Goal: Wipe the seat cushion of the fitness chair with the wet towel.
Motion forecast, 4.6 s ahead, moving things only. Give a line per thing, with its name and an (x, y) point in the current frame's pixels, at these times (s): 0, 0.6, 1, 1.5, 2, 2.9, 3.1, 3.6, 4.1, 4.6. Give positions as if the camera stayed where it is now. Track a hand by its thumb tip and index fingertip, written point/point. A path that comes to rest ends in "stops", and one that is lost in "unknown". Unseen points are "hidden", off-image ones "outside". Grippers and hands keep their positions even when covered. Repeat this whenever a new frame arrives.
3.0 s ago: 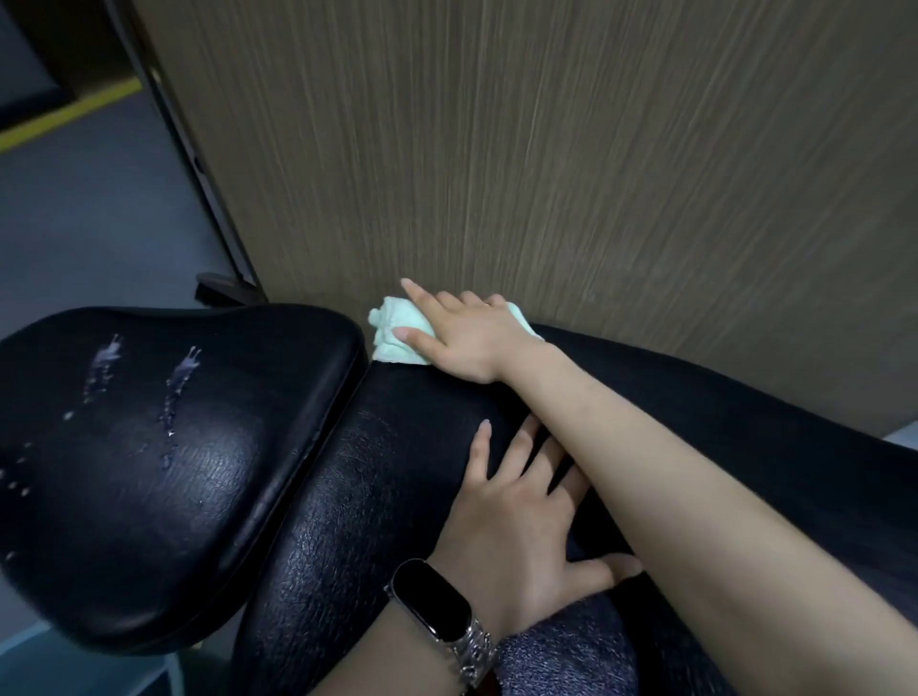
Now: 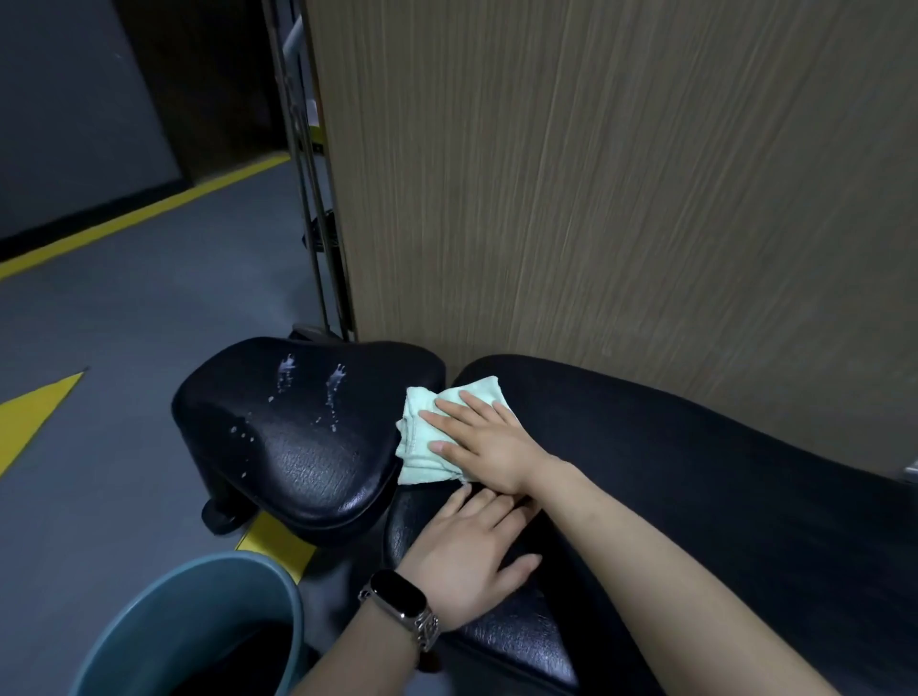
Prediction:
light green towel: (448, 428) (493, 442) (457, 510) (445, 571) (474, 604) (583, 652) (587, 655) (662, 679) (608, 663) outside
left hand: (525, 547)/(521, 492) (428, 437)/(442, 435) (478, 434)/(495, 424) (496, 452)/(516, 426) (498, 455)/(518, 428) (510, 488)/(530, 453) (518, 499)/(537, 462) (520, 506)/(541, 470) (560, 519)/(581, 485) (590, 530)/(617, 495)
right hand: (434, 440)/(421, 408) (463, 460)/(463, 417) (386, 531)/(395, 506) (382, 641)/(368, 589) (448, 627)/(405, 597) outside/(532, 639) outside/(532, 641) outside/(613, 660) outside/(554, 644) outside/(749, 676)

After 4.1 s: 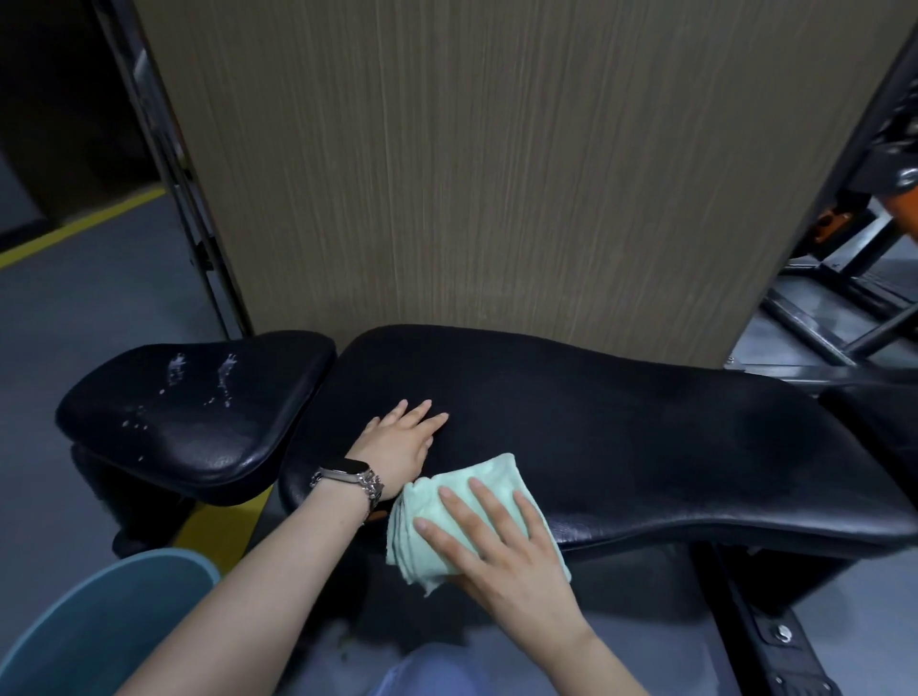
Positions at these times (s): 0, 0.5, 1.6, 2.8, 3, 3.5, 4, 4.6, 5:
light green towel: (468, 521) (600, 515) (697, 503) (785, 510) (819, 513) (827, 513) (888, 519) (880, 501) (886, 482)
left hand: (428, 432)/(446, 405) (452, 434)/(473, 406) (521, 442)/(544, 416) (595, 458)/(620, 434) (594, 458)/(618, 436) (595, 459)/(623, 435) (598, 461)/(630, 438) (686, 477)/(681, 458) (754, 473)/(751, 460)
right hand: (462, 569)/(424, 517) (587, 566)/(563, 501) (689, 547)/(664, 489) (773, 554)/(755, 488) (801, 556)/(785, 492) (794, 562)/(782, 488) (850, 551)/(838, 488) (859, 533)/(841, 468) (877, 510)/(845, 452)

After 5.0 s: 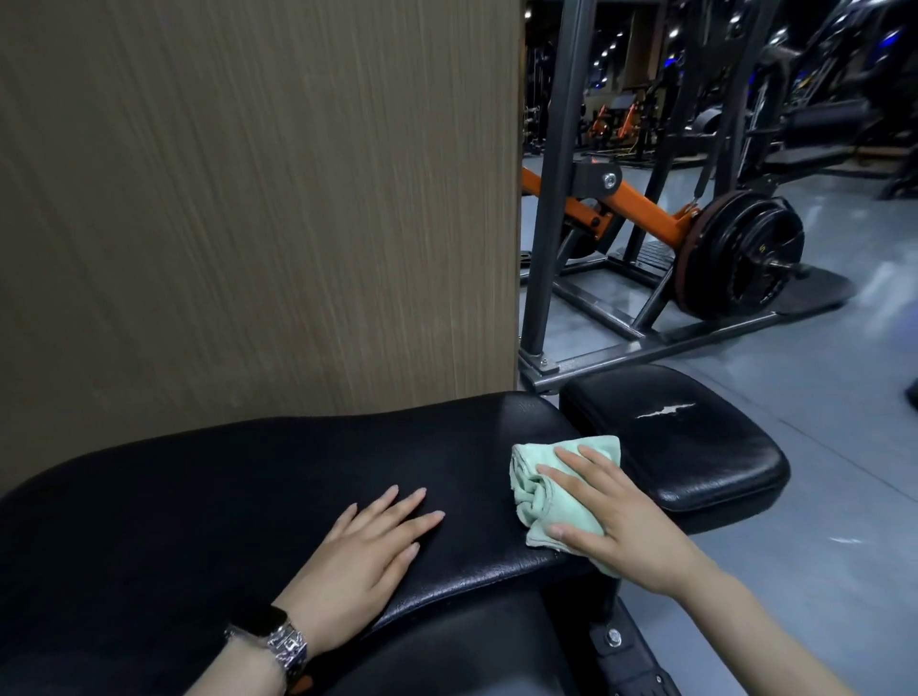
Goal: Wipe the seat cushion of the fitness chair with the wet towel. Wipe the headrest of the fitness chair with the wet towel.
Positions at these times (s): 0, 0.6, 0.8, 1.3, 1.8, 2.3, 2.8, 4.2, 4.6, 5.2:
light green towel: (565, 491) (520, 412) (515, 408) (476, 456) (282, 544) (68, 604) (12, 568) hidden hidden hidden
left hand: (413, 544)/(449, 511) (434, 517)/(466, 485) (436, 520)/(463, 484) (371, 553)/(399, 500) (131, 665)/(207, 565) outside/(29, 623) outside unknown
right hand: (554, 530)/(537, 467) (504, 428)/(510, 390) (499, 423)/(505, 386) (438, 489)/(447, 431) (220, 599)/(245, 513) outside/(35, 577) outside unknown

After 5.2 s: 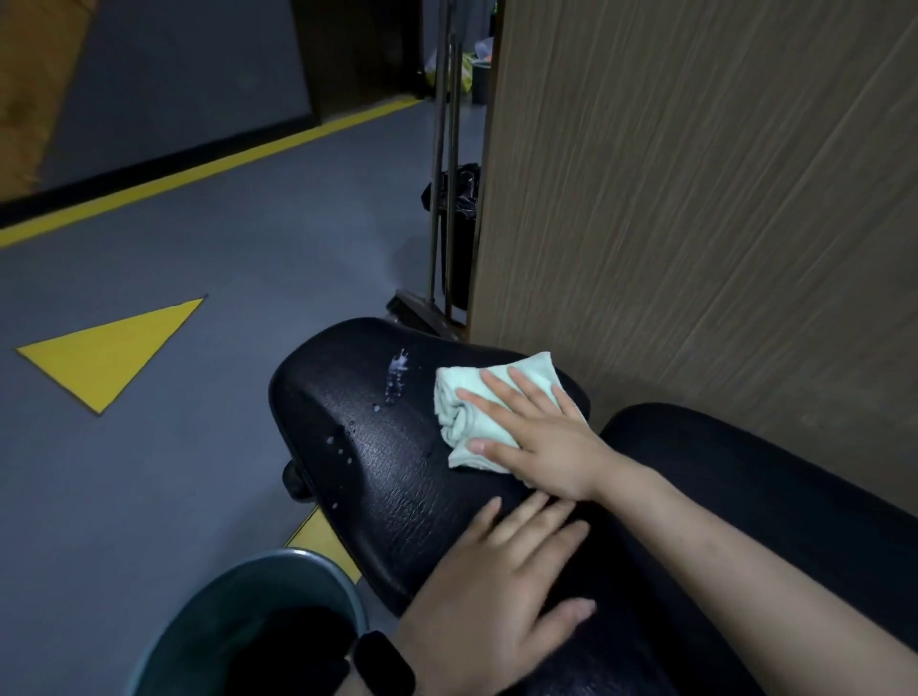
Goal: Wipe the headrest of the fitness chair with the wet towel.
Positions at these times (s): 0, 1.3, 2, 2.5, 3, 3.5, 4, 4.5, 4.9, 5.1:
light green towel: hidden (516, 379) (428, 509) (469, 375) (423, 429) (396, 433) (436, 355) (391, 424) (399, 384) (417, 353)

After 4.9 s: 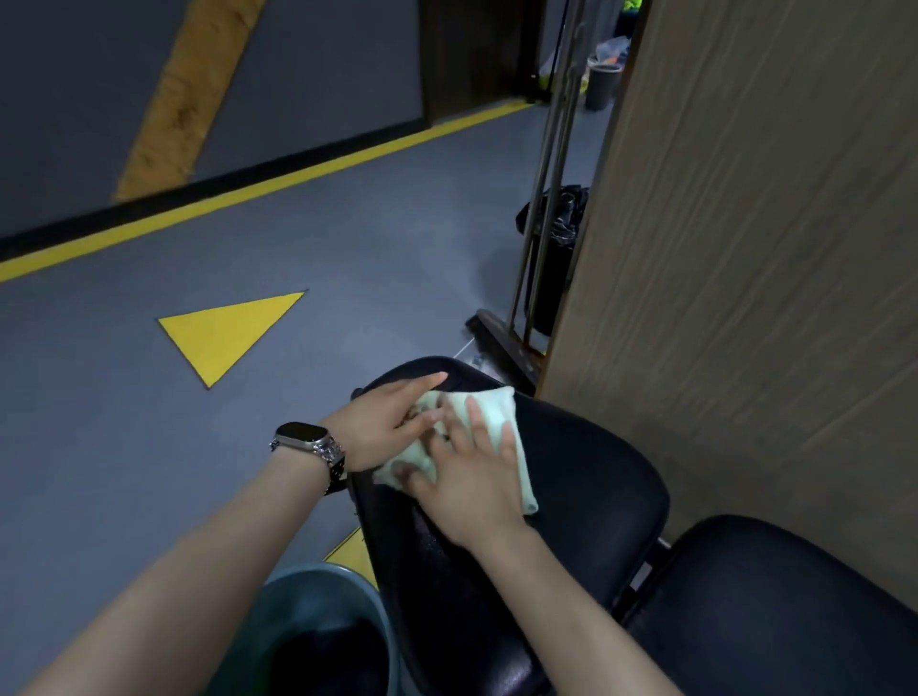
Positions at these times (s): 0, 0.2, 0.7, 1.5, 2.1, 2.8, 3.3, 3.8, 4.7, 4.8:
light green towel: (462, 445) (485, 413) (465, 467) (495, 468) (428, 467) (442, 390) (545, 485) (553, 440) (577, 533) (578, 533)
left hand: (444, 412)/(444, 370) (442, 402)/(441, 364) (445, 424)/(445, 373) (402, 399)/(431, 354) (408, 396)/(436, 353) (391, 389)/(421, 344) (404, 403)/(430, 364) stops
right hand: (404, 457)/(418, 405) (429, 414)/(442, 368) (406, 476)/(427, 431) (432, 462)/(467, 436) (356, 478)/(393, 445) (380, 390)/(411, 352) (477, 475)/(508, 448) (497, 427)/(542, 385) (508, 512)/(548, 481) (510, 508)/(548, 483)

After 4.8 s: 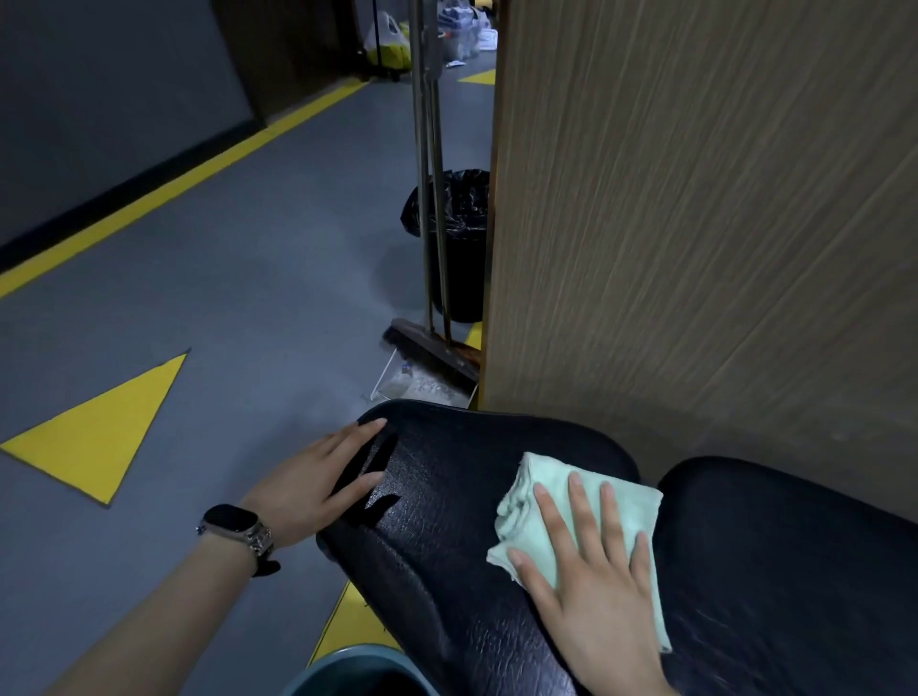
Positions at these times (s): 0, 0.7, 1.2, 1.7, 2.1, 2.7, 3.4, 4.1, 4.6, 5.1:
light green towel: (582, 535) (412, 470) (571, 602) (408, 521) (386, 499) (532, 661) (404, 535) (420, 414) (463, 419) (566, 435)
left hand: (378, 474)/(387, 415) (378, 476)/(386, 417) (387, 480)/(390, 418) (379, 481)/(387, 414) (380, 481)/(387, 416) (383, 482)/(387, 417) (373, 476)/(376, 415) (396, 435)/(396, 391) (398, 453)/(395, 404) (429, 476)/(425, 420)
right hand: (518, 539)/(538, 494) (348, 504)/(364, 441) (508, 643)/(520, 556) (344, 598)/(362, 517) (327, 551)/(338, 473) outside/(474, 627) (352, 616)/(350, 527) (350, 451)/(354, 403) (434, 430)/(454, 392) (545, 443)/(575, 406)

